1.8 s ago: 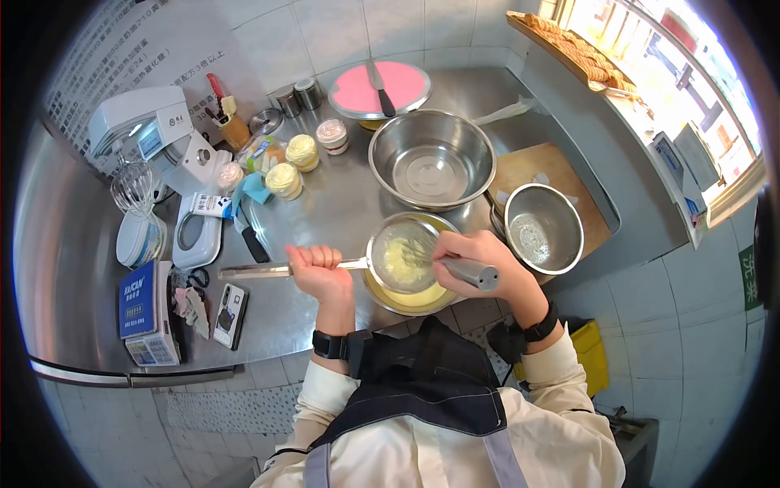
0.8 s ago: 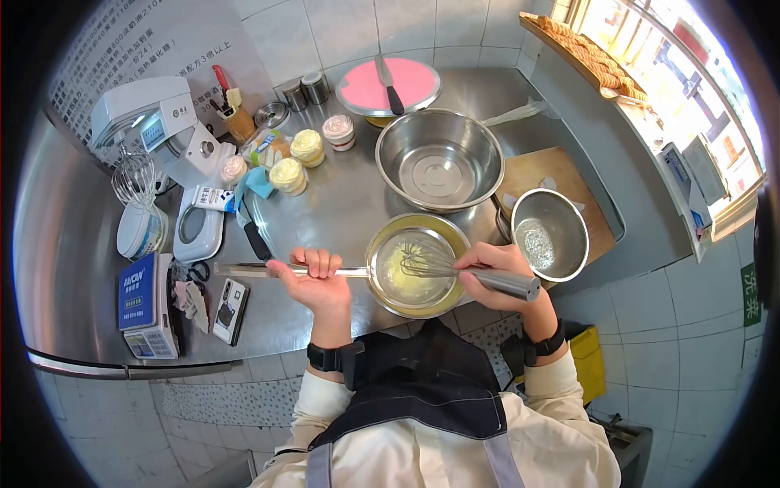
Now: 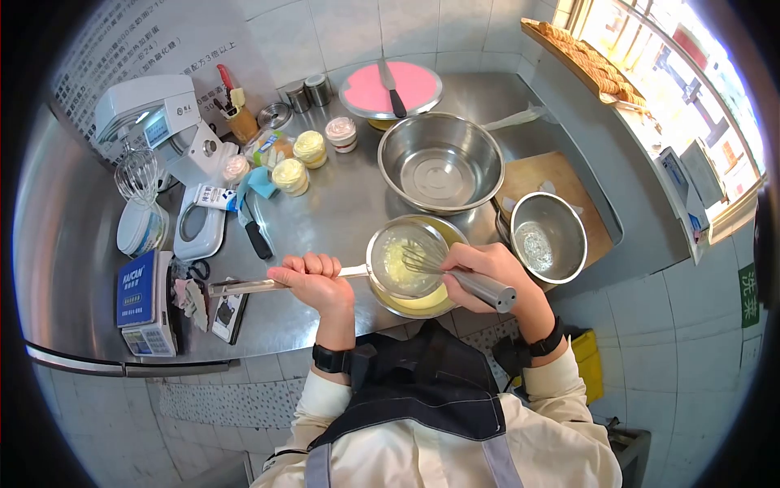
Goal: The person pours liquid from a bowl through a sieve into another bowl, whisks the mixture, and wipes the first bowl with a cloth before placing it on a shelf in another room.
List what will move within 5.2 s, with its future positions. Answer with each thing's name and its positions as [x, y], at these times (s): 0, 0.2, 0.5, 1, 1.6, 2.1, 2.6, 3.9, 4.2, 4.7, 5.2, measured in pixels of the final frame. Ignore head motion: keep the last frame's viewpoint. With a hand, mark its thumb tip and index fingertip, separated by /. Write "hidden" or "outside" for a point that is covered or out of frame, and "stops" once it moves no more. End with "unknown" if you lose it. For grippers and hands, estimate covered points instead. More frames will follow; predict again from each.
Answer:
metal hand whisk: [455, 274] [447, 275] [442, 275] [440, 280] [447, 277] [448, 279] [452, 265] [467, 262] [453, 266] [446, 270] [436, 264]
left hand: [266, 271]/[302, 273] [264, 269]/[301, 270] [261, 269]/[299, 269] [255, 270]/[293, 272] [259, 270]/[297, 274] [255, 270]/[291, 275] [268, 262]/[304, 268] [263, 263]/[302, 266] [271, 261]/[310, 266] [278, 261]/[314, 268] [284, 256]/[316, 268]
right hand: [451, 279]/[455, 271] [442, 277]/[446, 269] [437, 278]/[445, 271] [432, 286]/[439, 276] [440, 280]/[446, 273] [441, 286]/[446, 275] [448, 270]/[453, 262] [465, 263]/[471, 256] [448, 273]/[453, 264] [444, 271]/[448, 264] [437, 264]/[442, 258]

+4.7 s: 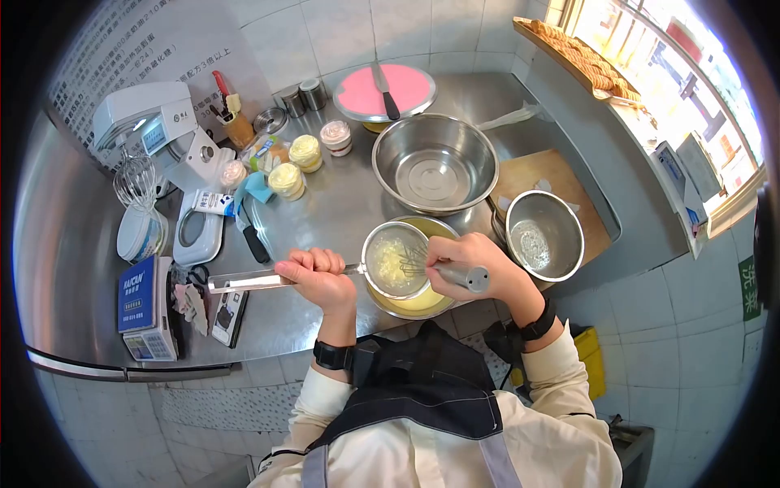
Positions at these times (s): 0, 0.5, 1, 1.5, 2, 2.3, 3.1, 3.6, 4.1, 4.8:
long-handled metal sieve: [384, 262] [372, 262] [367, 265] [368, 269] [368, 265] [366, 260] [376, 263] [382, 265] [387, 266] [384, 259]
metal hand whisk: [439, 270] [429, 264] [419, 276] [432, 272] [437, 270] [432, 272] [430, 275] [437, 276] [450, 281] [442, 271]
left hand: [272, 264]/[308, 270] [278, 259]/[310, 270] [272, 261]/[305, 271] [277, 275]/[309, 277] [254, 271]/[292, 275] [249, 271]/[287, 275] [255, 268]/[291, 273] unknown
right hand: [436, 271]/[440, 264] [429, 264]/[435, 258] [417, 284]/[421, 272] [428, 268]/[432, 267] [434, 265]/[442, 266] [428, 271]/[434, 265] [428, 276]/[428, 268] [432, 281]/[436, 270] [444, 279]/[446, 270] [441, 278]/[445, 270]

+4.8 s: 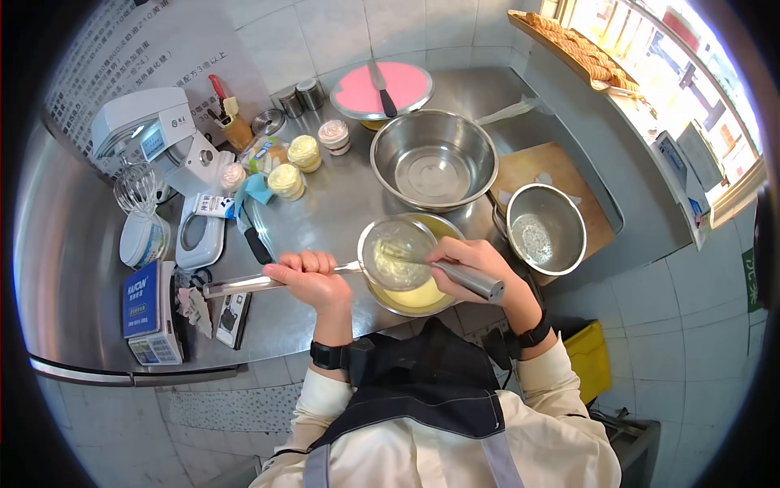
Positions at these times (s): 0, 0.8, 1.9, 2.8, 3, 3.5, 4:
long-handled metal sieve: [383, 257] [383, 259] [392, 257] [398, 252] [403, 250] [402, 249] [385, 258]
metal hand whisk: [441, 267] [442, 272] [456, 257] [468, 263] [470, 264] [484, 262] [457, 268]
left hand: [263, 266]/[299, 272] [261, 267]/[297, 272] [267, 259]/[303, 263] [273, 262]/[311, 266] [274, 266]/[312, 269] [272, 246]/[308, 254] [260, 246]/[295, 253]
right hand: [440, 275]/[444, 266] [442, 277]/[444, 266] [453, 258]/[458, 252] [467, 267]/[471, 261] [466, 267]/[470, 261] [489, 258]/[488, 256] [450, 266]/[454, 264]

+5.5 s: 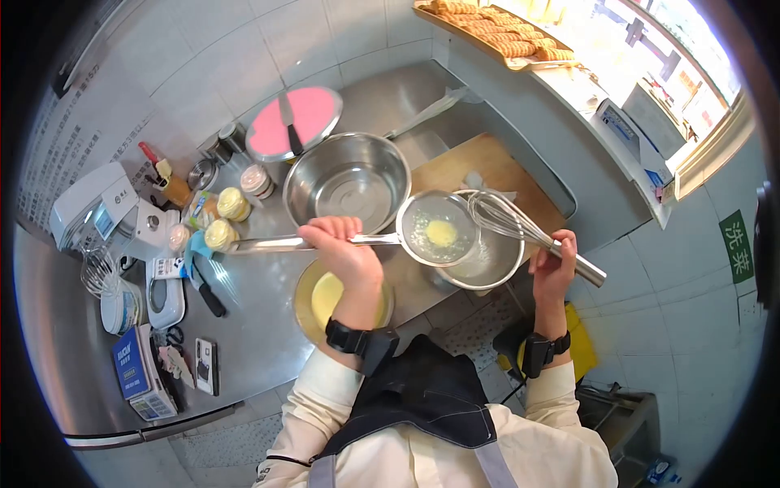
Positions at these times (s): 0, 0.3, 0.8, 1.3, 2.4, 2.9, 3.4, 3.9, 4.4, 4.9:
long-handled metal sieve: [423, 232] [461, 239] [455, 249] [466, 247] [467, 213] stops
metal hand whisk: [536, 237] [531, 242] [516, 235] [514, 233] [516, 214] stops
steel bowl of yellow mixture: [339, 298] [339, 298] [339, 298] [339, 298] [278, 323] [261, 327] stops
small steel pot with handle: [479, 244] [474, 241] [470, 245] [475, 242] [479, 211] stops
large steel mixing bowl: [347, 185] [347, 185] [347, 185] [347, 185] [347, 185] [347, 185] [345, 215] [355, 263] [400, 241] [411, 230]
left hand: [296, 229]/[331, 236] [399, 205]/[415, 215] [426, 237]/[420, 232] [410, 267]/[410, 266] [257, 355]/[258, 357] [227, 357]/[224, 359] [247, 315]/[252, 308] [265, 282]/[271, 284] [318, 230]/[322, 241] [364, 182]/[355, 201]
right hand: [568, 239]/[554, 237] [542, 232]/[541, 236] [531, 216]/[526, 217] [525, 213]/[516, 216] [525, 198]/[516, 205] [405, 233]/[404, 231] [382, 249]/[374, 249] [422, 301]/[412, 297] [471, 288]/[451, 294] [481, 279]/[448, 292]

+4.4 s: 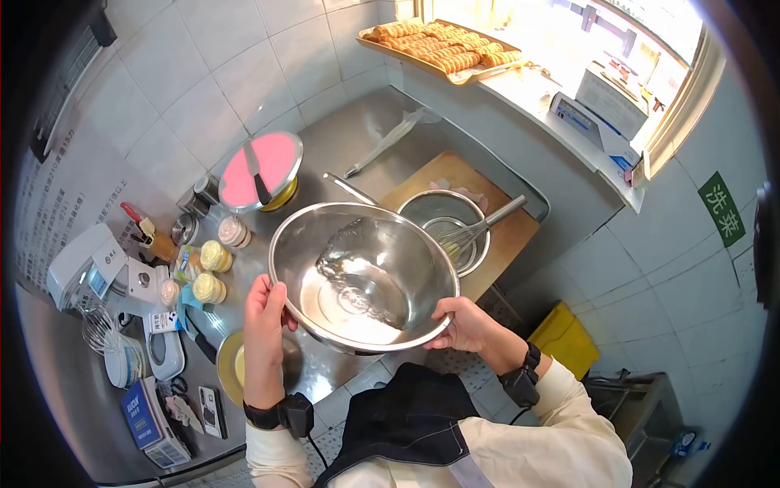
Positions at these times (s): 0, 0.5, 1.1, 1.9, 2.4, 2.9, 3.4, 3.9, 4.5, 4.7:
large steel mixing bowl: [363, 278] [371, 266] [386, 255] [424, 238] [430, 239] [351, 257] [256, 358] [202, 465] outside outside
pink cloth: [461, 190] [461, 190] [461, 190] [461, 190] [461, 190] [461, 190] [461, 190] [462, 146] [395, 306] [375, 291]
left hand: [280, 281]/[285, 290] [308, 235]/[303, 253] [350, 205]/[345, 225] [487, 158]/[463, 168] [512, 178]/[488, 184] [307, 278]/[294, 278] [220, 423]/[209, 410] outside outside outside
right hand: [438, 313]/[420, 320] [448, 302]/[418, 319] [453, 302]/[423, 319] [449, 282]/[419, 284] [441, 286]/[432, 294] [420, 302]/[409, 320] [450, 174]/[448, 163] [475, 140]/[466, 136] [401, 321]/[398, 297] [371, 305]/[370, 277]

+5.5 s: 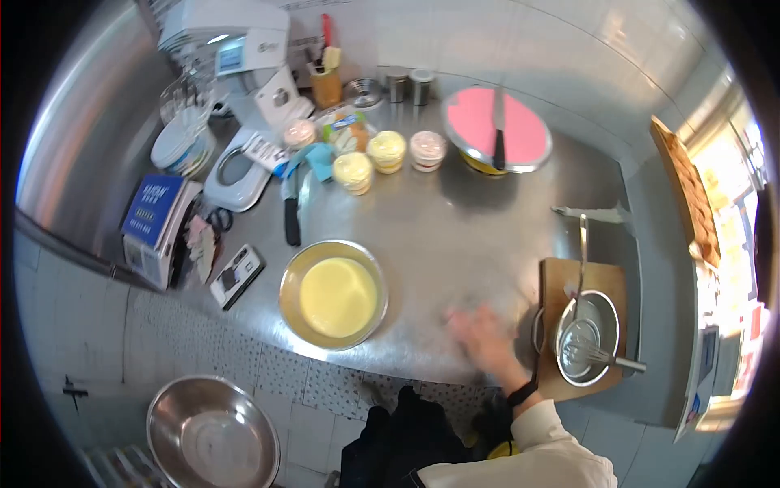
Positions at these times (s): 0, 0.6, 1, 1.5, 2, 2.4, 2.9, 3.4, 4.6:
large steel mixing bowl: [188, 451] [205, 482] outside outside [679, 361] [675, 346] [603, 433] [568, 441] [541, 430]
pink cloth: [474, 344] [438, 356] [330, 468] [463, 484] [554, 462] [566, 452] [636, 335] [480, 424] [470, 426]

